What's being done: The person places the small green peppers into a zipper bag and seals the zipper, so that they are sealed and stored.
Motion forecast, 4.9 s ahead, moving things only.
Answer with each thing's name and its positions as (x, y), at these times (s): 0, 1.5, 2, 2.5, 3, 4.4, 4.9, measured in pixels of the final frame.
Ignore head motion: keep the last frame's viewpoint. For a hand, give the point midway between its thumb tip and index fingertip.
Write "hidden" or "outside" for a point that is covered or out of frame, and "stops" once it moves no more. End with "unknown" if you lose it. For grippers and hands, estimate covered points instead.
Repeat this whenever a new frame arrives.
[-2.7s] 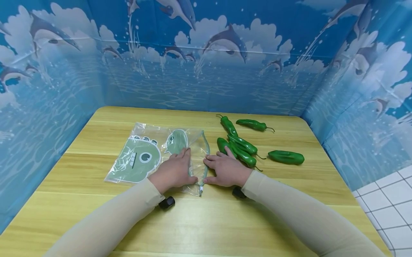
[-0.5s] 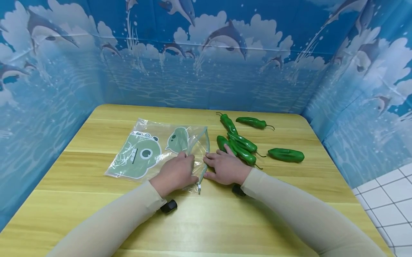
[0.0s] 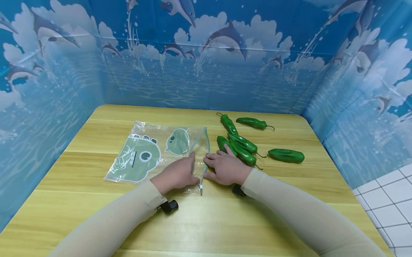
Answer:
clear zipper bag with green cartoon print: (161, 156) (165, 146) (165, 146) (163, 147) stops
left hand: (203, 166) (190, 161) (191, 163) stops
right hand: (209, 167) (210, 166) (211, 166) (214, 159) (244, 126) (292, 155) (290, 154)

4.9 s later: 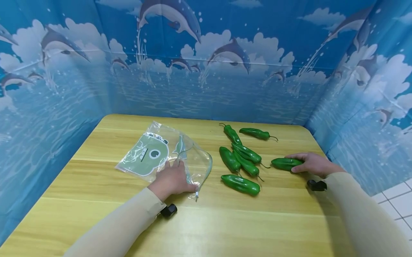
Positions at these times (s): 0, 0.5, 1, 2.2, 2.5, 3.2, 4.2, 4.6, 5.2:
clear zipper bag with green cartoon print: (166, 158) (166, 158) (166, 158) (166, 158) (165, 157) hidden (165, 157) (163, 159) (160, 163)
small green pepper: (288, 164) (287, 164) (287, 164) (289, 162) (288, 146) (225, 152) (207, 160) (204, 163) (199, 166)
right hand: (294, 163) (294, 164) (294, 164) (295, 162) (293, 146) (235, 149) (216, 157) (214, 160) (211, 162)

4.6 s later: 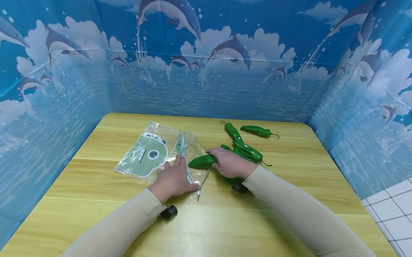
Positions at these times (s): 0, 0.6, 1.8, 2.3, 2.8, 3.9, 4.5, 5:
clear zipper bag with green cartoon print: (164, 157) (160, 162) (157, 162) (157, 162) (157, 161) (161, 158) (162, 158) (158, 160)
small green pepper: (205, 161) (199, 164) (196, 169) (195, 171) (194, 172) (193, 173) (191, 173) (190, 171)
left hand: (197, 171) (198, 170) (201, 168) (201, 167) (198, 166) (201, 165) (201, 164) (199, 161)
right hand: (215, 158) (212, 160) (205, 168) (203, 171) (203, 170) (200, 171) (200, 170) (218, 150)

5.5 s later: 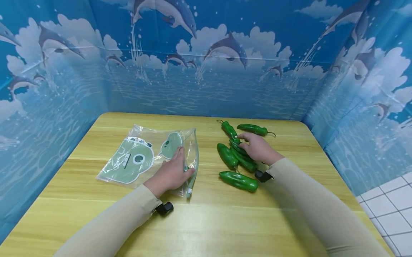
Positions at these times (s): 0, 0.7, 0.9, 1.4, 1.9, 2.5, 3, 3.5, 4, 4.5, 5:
small green pepper: (242, 148) (245, 149) (245, 148) (245, 149) (245, 149) (245, 148) (245, 148) (244, 148) (244, 148) (240, 142) (217, 152)
right hand: (245, 141) (254, 148) stops

